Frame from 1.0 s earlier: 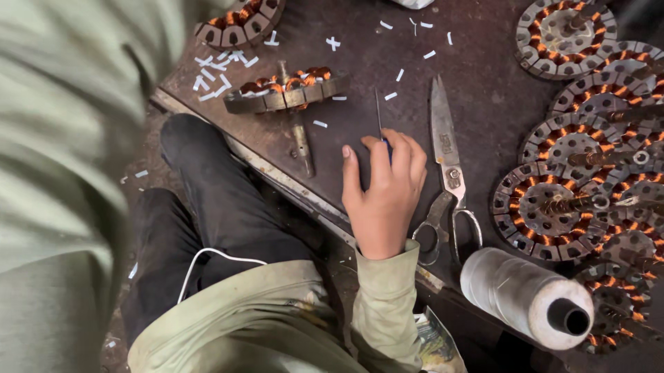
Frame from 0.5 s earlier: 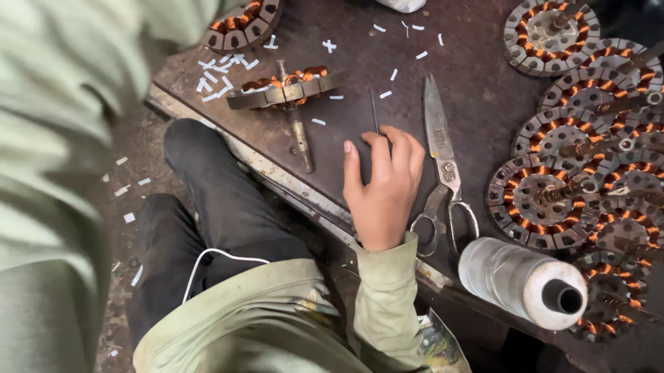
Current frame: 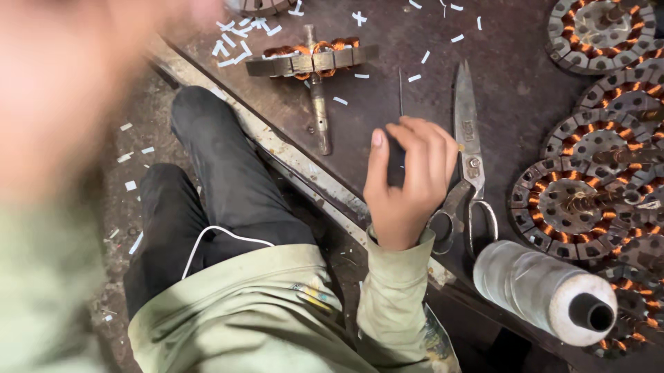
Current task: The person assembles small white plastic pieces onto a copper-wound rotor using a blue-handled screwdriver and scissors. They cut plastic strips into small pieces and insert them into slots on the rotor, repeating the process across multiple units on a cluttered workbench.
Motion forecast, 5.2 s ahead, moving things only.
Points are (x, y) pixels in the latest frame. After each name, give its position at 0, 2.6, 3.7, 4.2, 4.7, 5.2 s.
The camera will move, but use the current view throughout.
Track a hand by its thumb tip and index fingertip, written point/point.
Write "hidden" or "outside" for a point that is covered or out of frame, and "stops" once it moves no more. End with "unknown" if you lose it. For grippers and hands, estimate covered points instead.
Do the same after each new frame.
small white plastic piece: hidden (389, 151) (181, 6) outside stops
right hand: (375, 137)/(387, 130) (393, 157)/(398, 150) (188, 9)/(193, 9) (187, 4)/outside outside (187, 1)/outside

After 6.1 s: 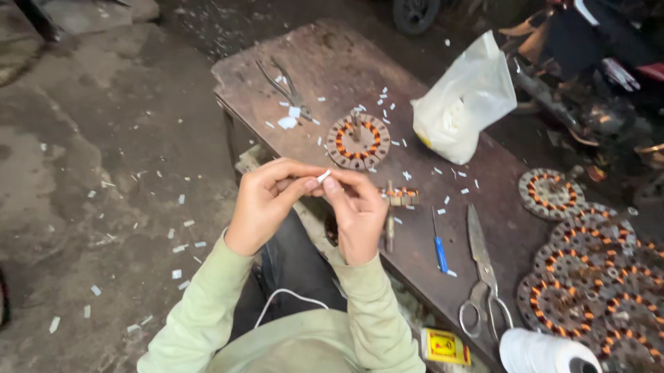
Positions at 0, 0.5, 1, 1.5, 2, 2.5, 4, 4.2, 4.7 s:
large metal scissors: (485, 271) (485, 271) (485, 271) (485, 271) (436, 330) (391, 318) (374, 323) (379, 323) (383, 328)
small white plastic piece: (324, 176) (372, 210) (405, 233) (412, 250) (425, 276) (415, 286) (405, 294) (404, 295) (400, 298)
left hand: (310, 181)/(318, 172) (361, 217)/(370, 204) (403, 235)/(407, 224) (416, 250)/(418, 246) (430, 276)/(430, 273) (424, 288)/(425, 284) (419, 294)/(420, 288) (418, 294)/(420, 288) (415, 297)/(415, 291)
right hand: (330, 184)/(328, 176) (378, 215)/(383, 210) (413, 241)/(420, 235) (474, 304)/(494, 284) (414, 340)/(425, 347) (368, 337)/(383, 348) (368, 349)/(376, 341) (365, 343)/(379, 340) (373, 335)/(384, 324)

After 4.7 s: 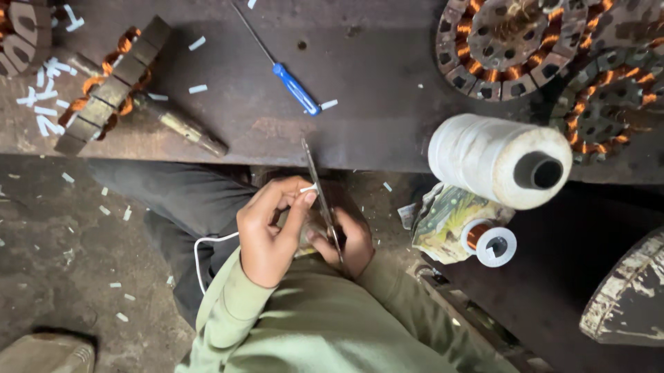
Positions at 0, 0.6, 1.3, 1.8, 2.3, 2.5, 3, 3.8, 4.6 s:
large metal scissors: (326, 210) (336, 204) (337, 207) (369, 211) (323, 209) (316, 202) (316, 203) (313, 204) (314, 211)
small white plastic piece: (308, 189) (295, 150) (273, 147) stops
small white plastic piece: hidden hidden hidden hidden (311, 169) (305, 171) (308, 174) (311, 180) (311, 183)
left hand: (308, 197)/(305, 188) (291, 156)/(288, 153) (261, 143)/(257, 139) (325, 177)/(328, 157) (302, 165)/(301, 159) (298, 173)/(297, 170) (302, 176)/(299, 172) (300, 183)/(299, 179) (297, 186)/(296, 183)
right hand: (312, 237)/(317, 216) (312, 245)/(323, 222) (312, 248)/(326, 228) (336, 248)/(343, 231) (304, 252)/(320, 215) (295, 249)/(310, 200) (303, 233)/(316, 213) (299, 241)/(313, 212) (301, 242)/(307, 208)

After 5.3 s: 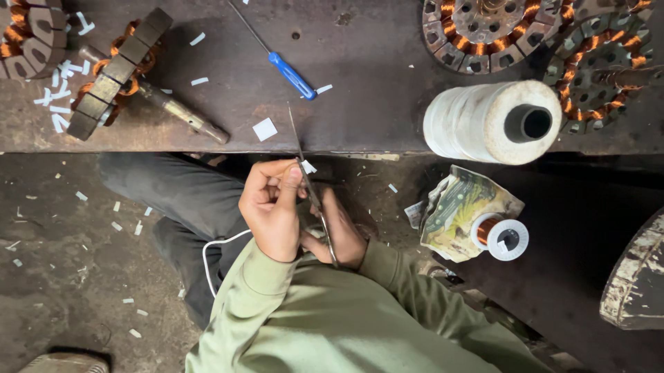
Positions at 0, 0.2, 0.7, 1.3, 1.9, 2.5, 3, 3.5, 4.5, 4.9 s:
large metal scissors: (312, 192) (314, 190) (314, 193) (313, 192) (312, 196) (339, 187) (389, 172) (382, 162) (360, 166) (355, 158)
small white plastic piece: (265, 128) (265, 128) (265, 128) (265, 128) (265, 128) (265, 128) (265, 128) (265, 123) (267, 110) hidden
small white plastic piece: (307, 167) (311, 168) (308, 171) (309, 176) (308, 178) (305, 165) (371, 102) (366, 87) stops
left hand: (297, 169)/(295, 166) (299, 171)/(296, 168) (298, 173)/(296, 171) (299, 178)/(297, 174) (297, 180)/(296, 178) (296, 166)/(299, 158) (367, 86)/(363, 83) (283, 108)/(277, 85) (258, 113)/(271, 105) (260, 113)/(283, 101)
right hand: (297, 237)/(305, 189) (301, 227)/(307, 188) (301, 228)/(309, 195) (303, 226)/(311, 196) (304, 227)/(312, 204) (322, 217)/(337, 211) (354, 206)/(361, 204) (350, 207)/(356, 201) (341, 211)/(356, 206) (340, 210)/(356, 206)

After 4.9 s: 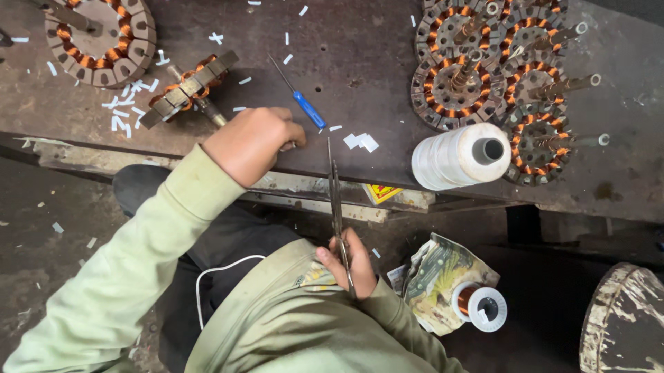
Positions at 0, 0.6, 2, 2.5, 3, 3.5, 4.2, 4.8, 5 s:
large metal scissors: (336, 207) (337, 210) (292, 168) (312, 154) (309, 153) (317, 173) (298, 208) stops
small white plastic piece: hidden hidden (268, 196) (268, 192) (268, 189) (260, 172) (272, 173) stops
left hand: (277, 150)/(297, 143) (305, 145)/(309, 137) (255, 203)/(258, 189) (252, 220)/(250, 194) (246, 213)/(255, 197) (245, 190)/(245, 178) (267, 179)/(267, 172) stops
right hand: (319, 253)/(333, 250) (320, 250)/(334, 249) (260, 205)/(268, 194) (267, 206)/(276, 194) (265, 209)/(279, 194) (287, 213)/(294, 203) (290, 248)/(310, 238) (296, 239)/(308, 238) (296, 237)/(312, 242)

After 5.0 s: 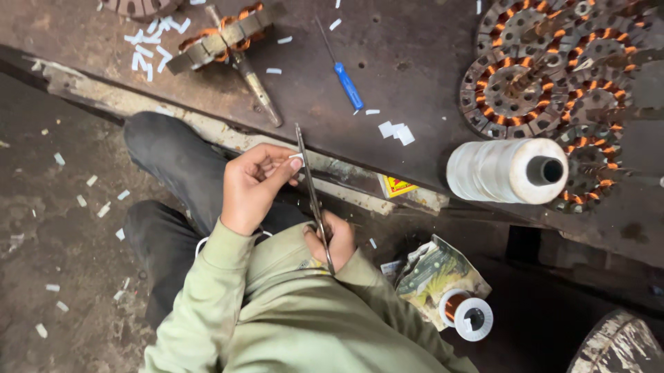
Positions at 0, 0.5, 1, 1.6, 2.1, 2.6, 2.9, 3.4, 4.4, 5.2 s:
large metal scissors: (313, 199) (372, 193) (365, 192) (358, 195) (352, 181) (358, 180) (342, 159) (337, 128) (354, 124) (360, 118)
small white plastic piece: (297, 157) (383, 123) (363, 122) (339, 120) stops
white plastic sheet pieces: outside outside outside outside (58, 33) (130, 90) (181, 130) (256, 182) (275, 177) (282, 172)
left hand: (296, 162)/(297, 156) (382, 118)/(380, 116) (362, 113)/(371, 100) outside outside outside (147, 130)/(161, 120) (240, 185)/(247, 176) (251, 192)/(267, 169) (265, 188)/(264, 159)
right hand: (306, 227)/(321, 235) (340, 223)/(348, 228) (338, 220)/(346, 223) (335, 223)/(341, 229) (326, 212)/(338, 220) (329, 210)/(341, 219) (309, 204)/(323, 206) (267, 193)/(286, 172) (289, 185)/(311, 174) (297, 183)/(320, 173)

